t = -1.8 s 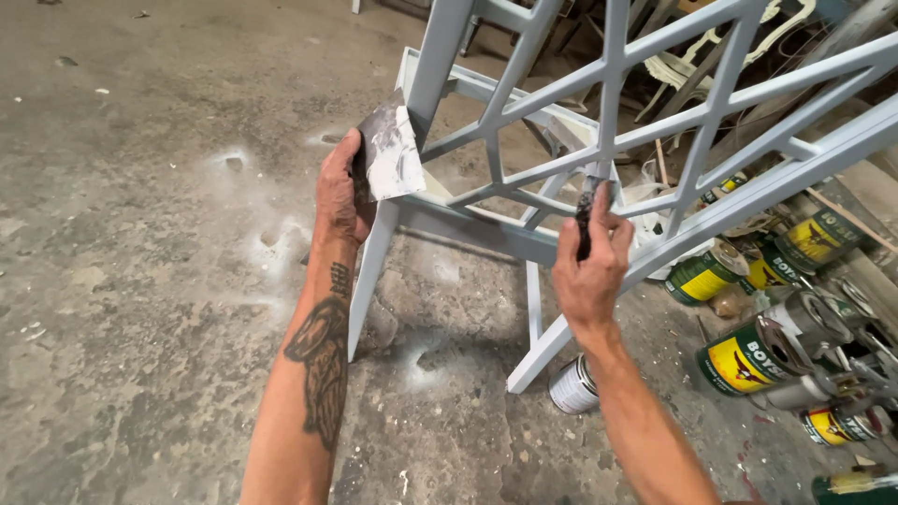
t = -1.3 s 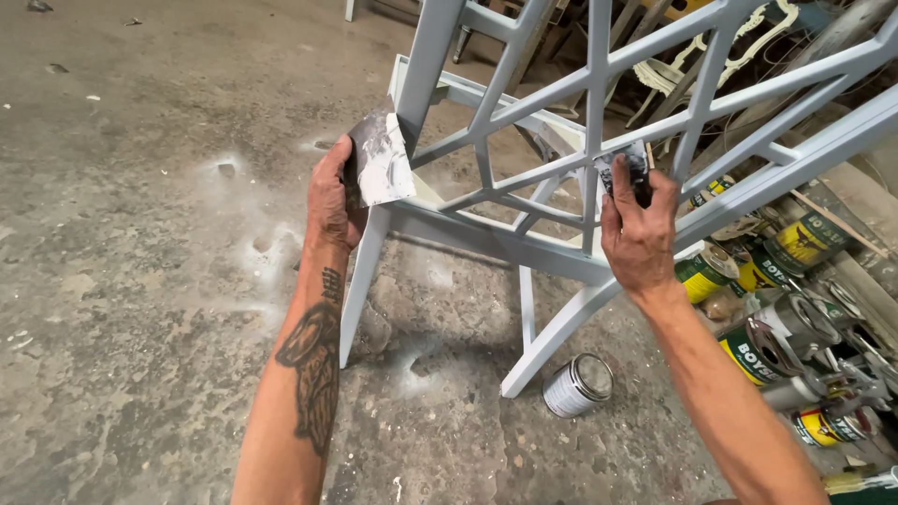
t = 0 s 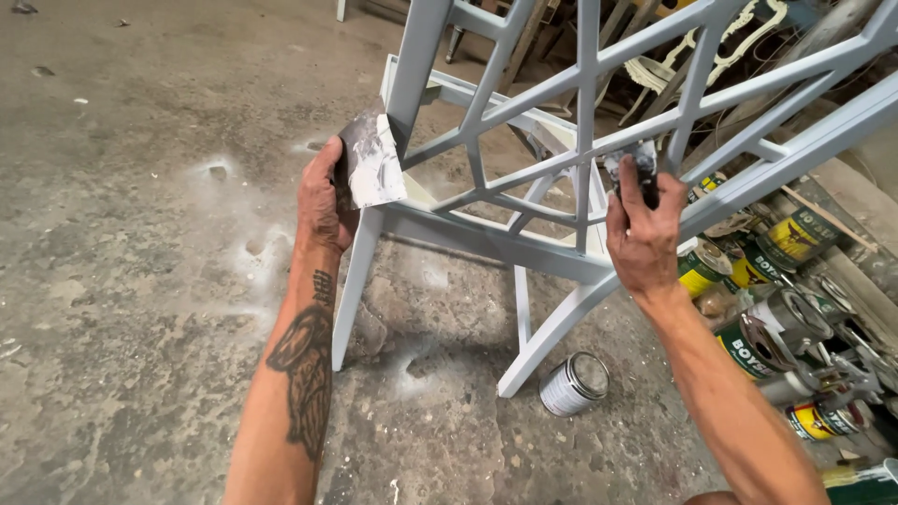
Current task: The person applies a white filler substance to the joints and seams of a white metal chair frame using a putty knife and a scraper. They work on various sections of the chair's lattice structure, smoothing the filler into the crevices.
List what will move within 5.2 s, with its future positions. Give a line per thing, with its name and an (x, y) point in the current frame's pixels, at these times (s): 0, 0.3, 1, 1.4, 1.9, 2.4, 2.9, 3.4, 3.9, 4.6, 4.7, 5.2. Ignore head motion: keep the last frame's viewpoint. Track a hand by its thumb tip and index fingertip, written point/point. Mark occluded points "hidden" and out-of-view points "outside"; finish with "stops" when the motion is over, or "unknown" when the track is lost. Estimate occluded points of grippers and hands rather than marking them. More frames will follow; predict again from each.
wide metal scraper with white filler: (370, 161) (369, 161) (371, 161) (371, 162) (369, 162) (370, 159) (369, 163) (370, 159) (371, 161) (369, 160) (366, 160) (438, 185)
small black-handled putty knife: (634, 168) (657, 156) (684, 143) (668, 172) (679, 154) (614, 173) (668, 160) (611, 172) (648, 177) (589, 187) (604, 196) (613, 230)
left hand: (346, 138)/(359, 140) (344, 135)/(358, 141) (345, 136)/(357, 140) (344, 137)/(357, 140) (342, 137)/(357, 141) (343, 139)/(355, 139) (343, 139)/(354, 140) (343, 138)/(356, 139) (345, 138)/(357, 140) (341, 136)/(354, 139) (337, 134)/(348, 136) (386, 147)/(395, 143)
right hand: (619, 194)/(623, 160) (637, 180)/(644, 143) (657, 172)/(672, 130) (648, 195)/(657, 159) (652, 172)/(687, 132) (585, 186)/(607, 149) (644, 176)/(676, 139) (581, 183)/(608, 145) (626, 196)/(658, 163) (576, 200)/(599, 167) (584, 207)/(606, 171) (616, 256)/(605, 204)

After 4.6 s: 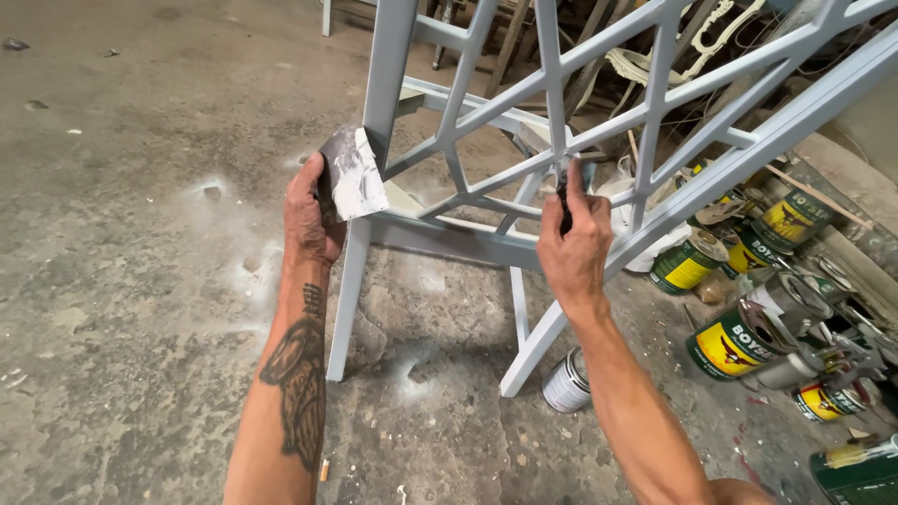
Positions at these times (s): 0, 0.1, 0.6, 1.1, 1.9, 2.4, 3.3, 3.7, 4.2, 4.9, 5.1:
wide metal scraper with white filler: (354, 174) (351, 175) (418, 194) (516, 223) (297, 116) (268, 172) (245, 50) (257, 37) (356, 83) (360, 106) (359, 106)
small black-handled putty knife: (567, 187) (582, 194) (590, 227) (582, 245) (464, 229) (365, 243) (447, 273) (395, 226) (413, 204) (437, 169) (434, 167)
left hand: (325, 153)/(337, 155) (321, 152)/(332, 152) (365, 162)/(374, 157) (512, 212)/(497, 190) (239, 103)/(249, 94) (223, 159)/(250, 159) (239, 74)/(228, 48) (263, 69)/(250, 39) (353, 110)/(344, 85) (374, 134)/(371, 115) (377, 135)/(374, 116)
right hand: (555, 200)/(575, 166) (563, 206)/(581, 170) (594, 252)/(581, 202) (580, 274)/(571, 226) (457, 247)/(475, 205) (365, 271)/(378, 229) (447, 301)/(443, 255) (386, 242)/(401, 204) (385, 222)/(418, 191) (410, 168)/(458, 163) (407, 165)/(453, 161)

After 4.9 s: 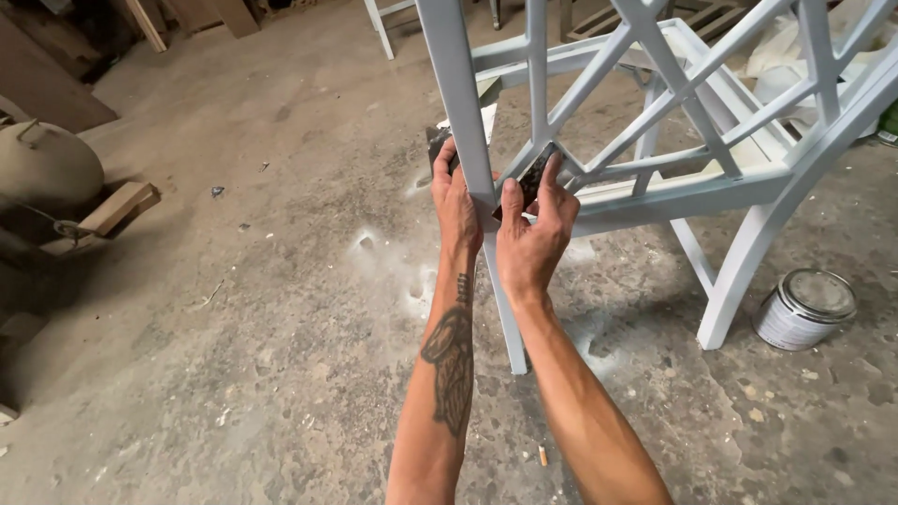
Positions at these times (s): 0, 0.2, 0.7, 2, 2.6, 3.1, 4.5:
small black-handled putty knife: (537, 173) (533, 172) (528, 174) (529, 182) (556, 211) (559, 191) (546, 172)
right hand: (511, 183)/(557, 157) (507, 182)/(551, 157) (509, 186)/(545, 162) (522, 192)/(542, 170) (537, 224)/(569, 201) (542, 202)/(581, 179) (519, 184)/(559, 161)

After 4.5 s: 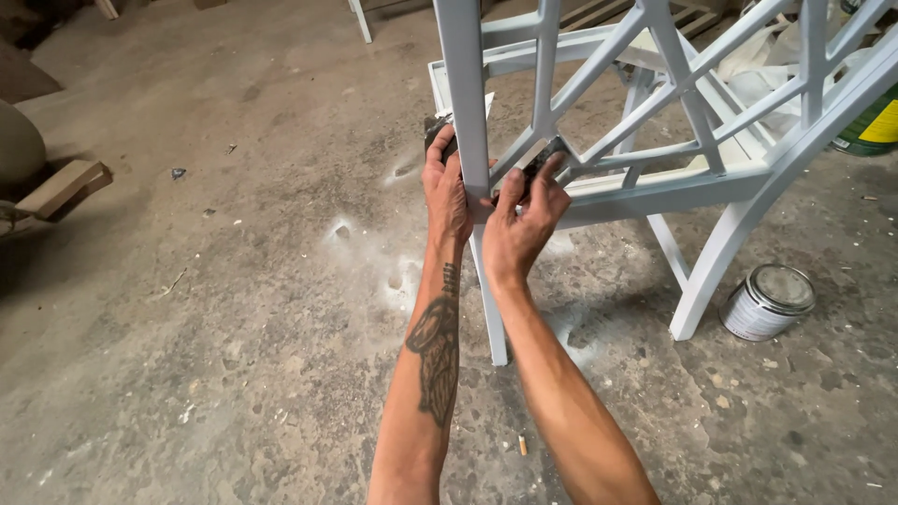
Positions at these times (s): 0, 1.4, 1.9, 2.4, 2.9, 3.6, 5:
wide metal scraper with white filler: (439, 128) (438, 126) (437, 125) (437, 128) (435, 129) (440, 132) (399, 150)
small black-handled putty knife: (544, 161) (531, 165) (557, 204) (546, 182) (520, 167) (578, 205) (643, 106)
left hand: (466, 149)/(453, 130) (462, 150)/(451, 130) (463, 148)/(451, 130) (461, 149)/(449, 131) (463, 150)/(448, 130) (463, 144)/(449, 127) (367, 152)/(356, 101)
right hand: (517, 173)/(557, 151) (525, 161)/(547, 149) (560, 196)/(571, 185) (546, 174)/(552, 165) (516, 159)/(531, 149) (598, 208)/(593, 208) (674, 158)/(644, 107)

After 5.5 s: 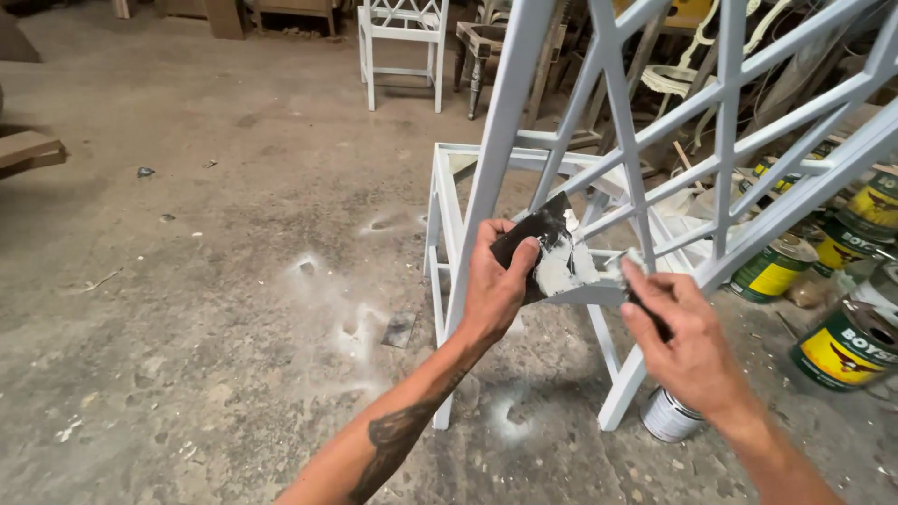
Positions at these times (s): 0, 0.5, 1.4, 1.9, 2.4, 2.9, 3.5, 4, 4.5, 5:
wide metal scraper with white filler: (547, 250) (568, 256) (494, 256) (494, 257) (495, 258) (495, 257) (495, 258) (489, 261) (480, 261) (478, 260)
small black-handled putty knife: (636, 285) (603, 286) (646, 169) (644, 179) (654, 175) (655, 169) (649, 174) (603, 209) (626, 201) (603, 187)
left hand: (533, 239)/(518, 236) (560, 265)/(565, 244) (486, 217)/(483, 232) (490, 218)/(483, 235) (489, 219)/(481, 235) (489, 218)/(483, 233) (489, 220)/(485, 235) (485, 223)/(484, 232) (479, 228)/(480, 236) (478, 227)/(480, 234)
right hand: (623, 312)/(623, 265) (601, 315)/(589, 285) (633, 197)/(627, 165) (633, 204)/(631, 173) (642, 197)/(635, 165) (634, 192)/(637, 158) (630, 197)/(641, 162) (593, 229)/(596, 197) (617, 224)/(622, 192) (597, 213)/(605, 179)

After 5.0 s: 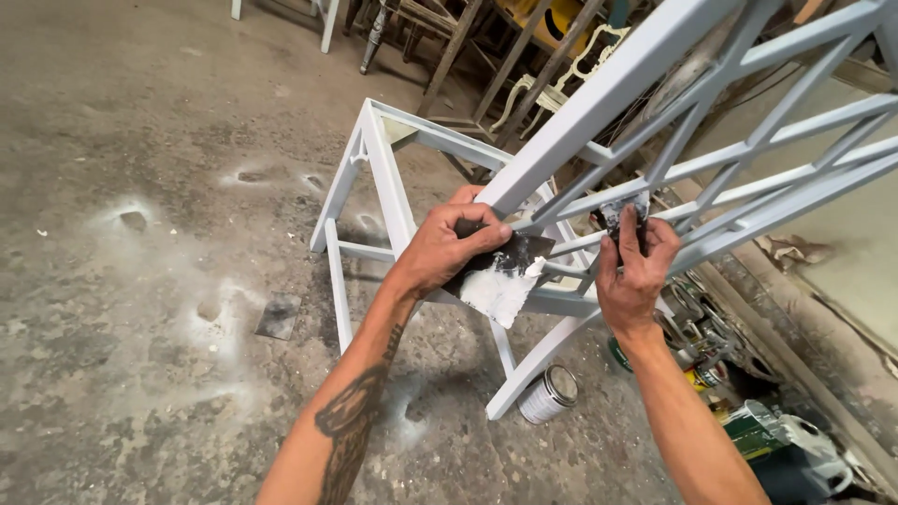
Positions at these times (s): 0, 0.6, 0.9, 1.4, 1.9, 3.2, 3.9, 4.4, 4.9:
wide metal scraper with white filler: (501, 275) (502, 276) (502, 279) (489, 290) (479, 294) (477, 296) (425, 286) (431, 297) (435, 302)
small black-handled putty knife: (623, 215) (618, 223) (610, 228) (594, 242) (580, 242) (550, 252) (563, 242) (547, 254) (552, 241)
left hand: (511, 237)/(502, 244) (512, 237)/(501, 247) (512, 236)/(501, 245) (500, 247)/(490, 255) (494, 254)/(484, 260) (492, 256)/(483, 262) (435, 243)/(431, 256) (440, 253)/(434, 260) (445, 256)/(436, 263)
right hand: (609, 238)/(628, 208) (601, 238)/(616, 211) (590, 243)/(608, 215) (575, 253)/(592, 227) (565, 260)/(578, 234) (537, 268)/(553, 237) (544, 258)/(553, 232) (531, 269)/(539, 244) (534, 257)/(538, 234)

